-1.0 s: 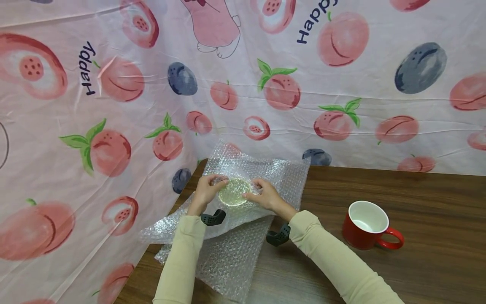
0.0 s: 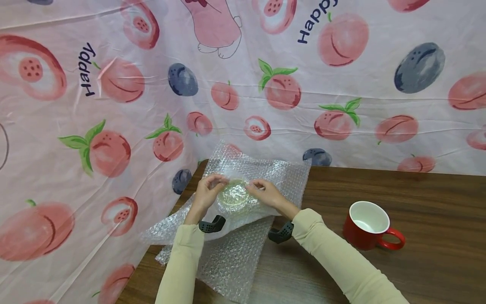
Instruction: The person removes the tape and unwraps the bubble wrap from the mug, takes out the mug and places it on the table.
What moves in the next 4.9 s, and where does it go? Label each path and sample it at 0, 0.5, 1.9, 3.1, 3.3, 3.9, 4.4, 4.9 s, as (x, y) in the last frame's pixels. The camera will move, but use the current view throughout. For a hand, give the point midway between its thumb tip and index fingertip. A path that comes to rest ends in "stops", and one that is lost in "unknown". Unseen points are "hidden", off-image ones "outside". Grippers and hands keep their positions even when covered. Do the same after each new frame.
bubble wrap sheet: (229, 208) (228, 210) (224, 221) (223, 226) (223, 227) stops
left hand: (219, 181) (216, 189) (218, 230) (231, 277) (234, 281) (245, 298) outside (243, 257)

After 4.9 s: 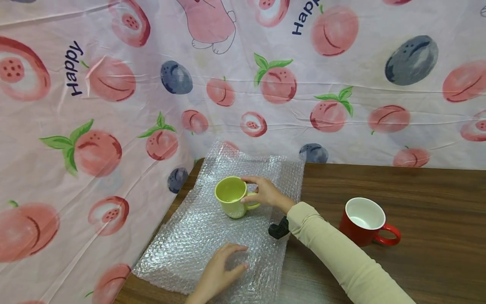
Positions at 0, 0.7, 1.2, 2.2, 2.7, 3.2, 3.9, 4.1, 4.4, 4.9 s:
yellow-green mug: (232, 197) (233, 196) (233, 196) (233, 197) (239, 197) (258, 196) (291, 194) (297, 194) (304, 199) (311, 200)
left hand: (241, 255) (229, 227) (231, 229) stops
right hand: (232, 189) (233, 189) (232, 189) (242, 199) (247, 200) (266, 200) (299, 201) (304, 203) (311, 209) (317, 212)

